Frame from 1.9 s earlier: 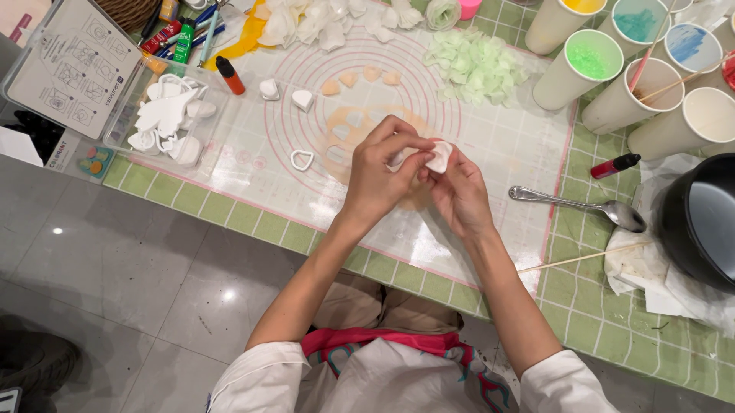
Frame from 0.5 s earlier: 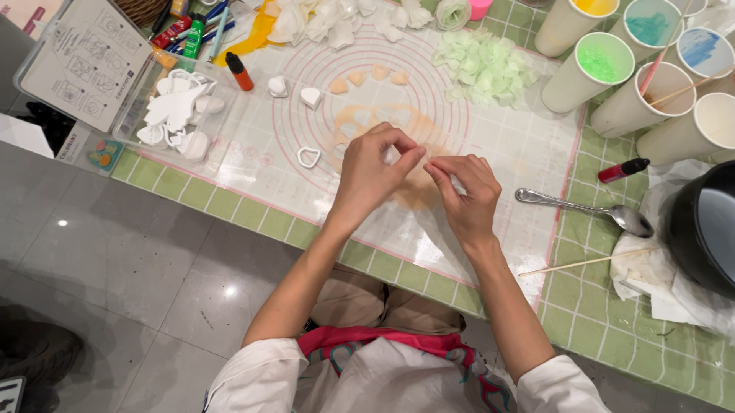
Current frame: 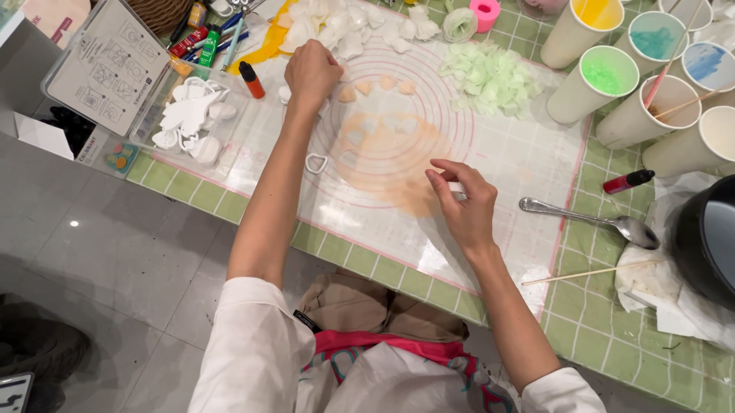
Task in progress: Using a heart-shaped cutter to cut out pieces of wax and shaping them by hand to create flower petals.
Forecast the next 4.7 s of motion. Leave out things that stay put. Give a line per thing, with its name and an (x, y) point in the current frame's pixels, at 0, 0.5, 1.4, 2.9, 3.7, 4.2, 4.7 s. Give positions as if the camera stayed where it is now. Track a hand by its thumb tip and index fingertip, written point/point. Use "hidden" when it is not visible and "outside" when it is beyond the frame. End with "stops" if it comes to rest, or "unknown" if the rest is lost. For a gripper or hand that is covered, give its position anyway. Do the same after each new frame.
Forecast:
white heart-shaped cutter: (316, 163) (316, 163) (357, 145) (366, 141) (370, 145) (372, 151) (375, 144)
white petal mold top half: (343, 141) (301, 124) (294, 133) stops
white petal mold bottom half: (457, 190) (458, 189) (425, 166) (446, 154) (398, 147) hidden hidden
peach wax petal: (380, 118) (339, 77) stops
left hand: (335, 67)/(331, 67) (310, 130)/(301, 105) (360, 158)/(372, 121) (365, 154)/(377, 109) (361, 154)/(371, 126) (366, 154)/(369, 147) (370, 151)/(369, 146)
right hand: (431, 173)/(436, 162) (435, 172)/(435, 163) (406, 163)/(400, 154) (420, 155)/(425, 139) (377, 157)/(380, 137) (377, 160)/(381, 145) (378, 158)/(383, 147)

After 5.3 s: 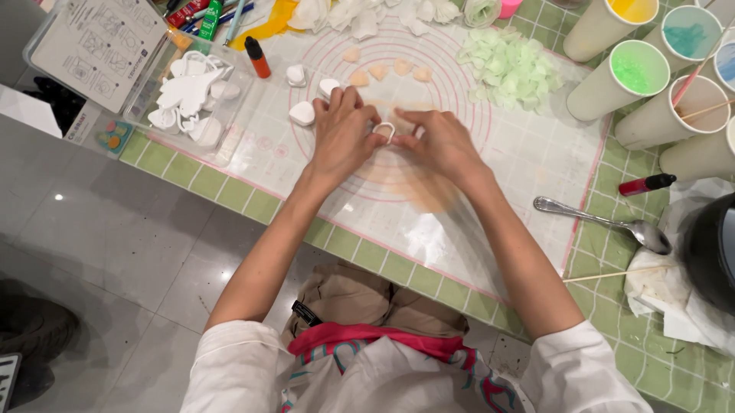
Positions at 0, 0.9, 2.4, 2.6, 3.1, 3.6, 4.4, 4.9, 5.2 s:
white heart-shaped cutter: (384, 133) (382, 135) (388, 134) (382, 132) (383, 134) (395, 121) (456, 152) (464, 159) (469, 156)
white petal mold bottom half: (418, 132) (420, 145) (435, 154) (440, 160) (430, 168) (440, 161) (500, 178) (497, 170) (500, 170)
peach wax petal: hidden hidden hidden hidden hidden hidden (453, 152) (461, 159) (469, 156)
left hand: (386, 142)/(379, 126) (387, 150)/(381, 129) (384, 143)/(382, 137) (385, 142)/(381, 135) (383, 143)/(379, 132) (404, 132)/(401, 130) (460, 152)/(471, 150) (468, 160)/(469, 149) (462, 150)/(474, 139)
right hand: (392, 145)/(398, 117) (392, 165)/(401, 128) (409, 164)/(416, 141) (409, 166)/(416, 141) (403, 174)/(407, 153) (408, 166)/(416, 130) (465, 163)/(468, 138) (471, 160)/(464, 154) (474, 158)/(467, 159)

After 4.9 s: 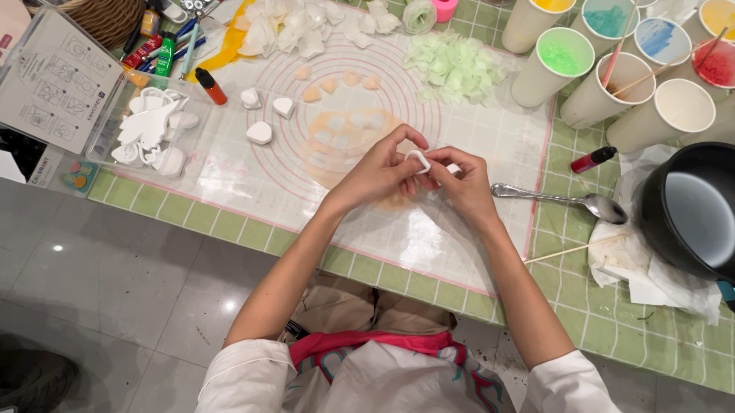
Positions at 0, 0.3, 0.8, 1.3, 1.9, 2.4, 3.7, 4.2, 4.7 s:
white heart-shaped cutter: (417, 162) (420, 157) (413, 180) (423, 216) stops
white petal mold top half: (260, 133) (260, 133) (260, 133) (260, 133) (260, 133) (260, 133) (267, 132) (428, 151) (435, 151)
white petal mold bottom half: (454, 169) (456, 168) (460, 171) (445, 181) (426, 163) (425, 165) (425, 157) (435, 154) (438, 155)
peach wax petal: (418, 163) (426, 159) (445, 137) (430, 148) (426, 156) (425, 162) (425, 155) hidden hidden
left hand: (423, 162)/(423, 152) (416, 154)/(426, 143) (408, 171)/(424, 156) (422, 149)/(424, 146) (416, 157)/(420, 156) (423, 161)/(416, 159) (267, 144)/(270, 120) (436, 166)/(429, 133) (446, 163)/(433, 134)
right hand: (429, 163)/(422, 158) (431, 160)/(425, 162) (455, 149)/(446, 149) (439, 159)/(431, 159) (445, 154)/(426, 144) (441, 157)/(421, 146) (447, 151)/(427, 140) (454, 150)/(433, 136) (469, 148)/(435, 139)

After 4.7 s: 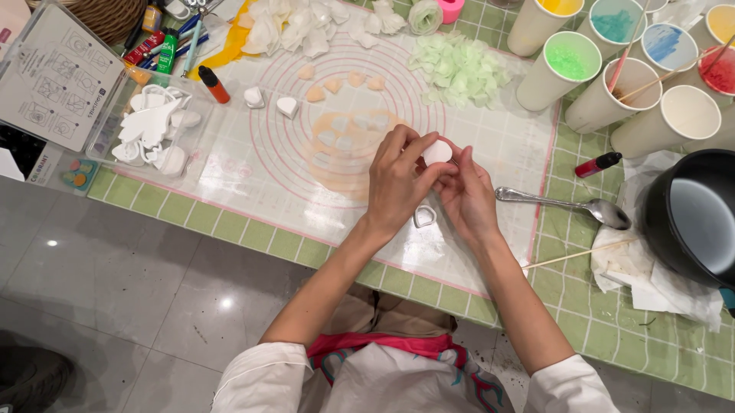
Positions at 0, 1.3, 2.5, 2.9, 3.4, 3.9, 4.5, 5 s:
white petal mold top half: (436, 153) (443, 165) (446, 158) (419, 139) (419, 164) (395, 148) (397, 156) (409, 166)
white petal mold bottom half: (440, 156) (445, 169) (452, 161) (454, 156) (455, 163) (459, 172) (455, 193) (461, 193)
peach wax petal: hidden hidden hidden (451, 155) (449, 160) (430, 145) (427, 163) (433, 165)
left hand: (448, 165)/(435, 135) (444, 162)/(446, 162) (443, 144)/(443, 137) (414, 126)/(412, 125) (450, 171)/(455, 142) (423, 145)/(419, 142) (424, 159)/(423, 154) (429, 159)/(432, 152)
right hand: (471, 149)/(437, 140) (448, 171)/(449, 153) (463, 163)/(453, 139) (471, 160)/(452, 139) (467, 163)/(454, 149) (469, 160)/(458, 156) (432, 179)/(433, 169) (435, 174)/(440, 163)

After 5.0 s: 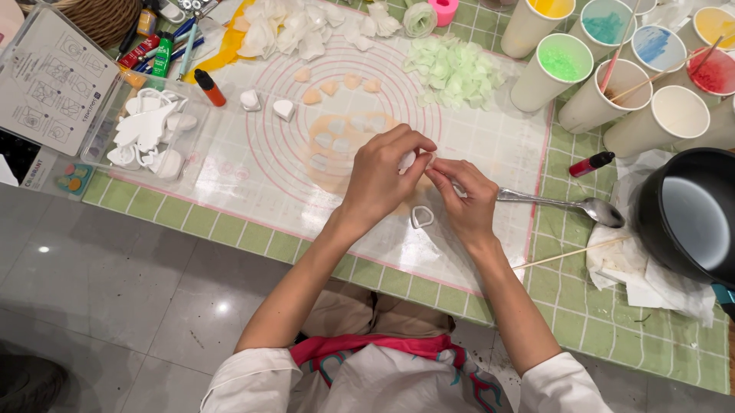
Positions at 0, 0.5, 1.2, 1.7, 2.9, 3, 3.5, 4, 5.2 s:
white heart-shaped cutter: (423, 217) (423, 217) (423, 217) (423, 217) (423, 217) (423, 217) (423, 217) (422, 210) (347, 136)
white petal mold top half: (407, 162) (410, 166) (414, 172) (378, 139) hidden hidden (303, 152) (294, 159) (294, 159)
white petal mold bottom half: (457, 189) (459, 181) (445, 184) (467, 178) (474, 181) (476, 181) (480, 171) (481, 172) (403, 142)
peach wax petal: (430, 162) (440, 164) (437, 163) (414, 135) (331, 65) (331, 66) (327, 71) stops
left hand: (426, 156)/(429, 149) (434, 166)/(436, 159) (433, 163)/(431, 156) (403, 135)/(401, 137) (326, 64)/(314, 61) (325, 56)/(312, 56) (313, 166)/(300, 133) (420, 224)/(423, 203) (356, 144)/(343, 129)
right hand: (432, 172)/(436, 161) (438, 171)/(430, 169) (445, 167)/(434, 165) (439, 164)/(448, 152) (452, 158)/(453, 151) (455, 156)/(454, 150) (459, 153)/(458, 143) (459, 155)/(455, 150) (388, 142)/(386, 139)

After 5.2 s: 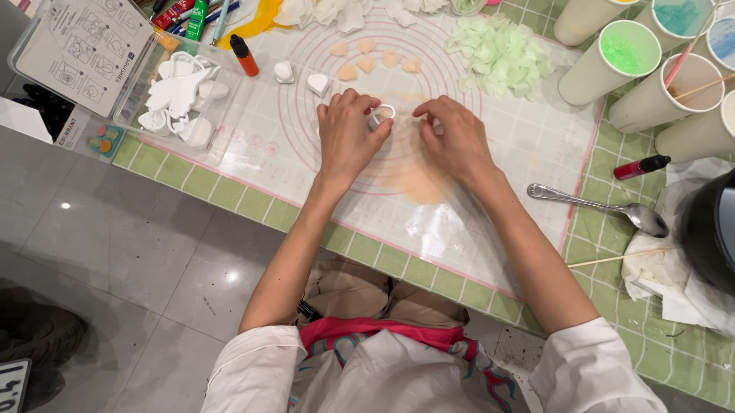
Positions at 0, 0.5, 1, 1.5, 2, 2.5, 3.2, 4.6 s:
white heart-shaped cutter: (382, 115) (392, 122) (393, 124) (396, 126) (394, 120) (391, 125) (395, 126) (390, 132)
left hand: (388, 125)/(377, 107) (398, 131)/(387, 114) (396, 129)/(388, 114) (395, 128)/(387, 122) (396, 131)/(386, 123) (392, 136)/(392, 111) (391, 140)/(397, 116) (386, 134)/(396, 123)
right hand: (423, 125)/(420, 121) (417, 126)/(411, 117) (416, 125)/(402, 118) (411, 129)/(412, 135) (418, 136)/(412, 138) (410, 143)/(403, 111) (399, 158)/(405, 123) (397, 159)/(400, 121)

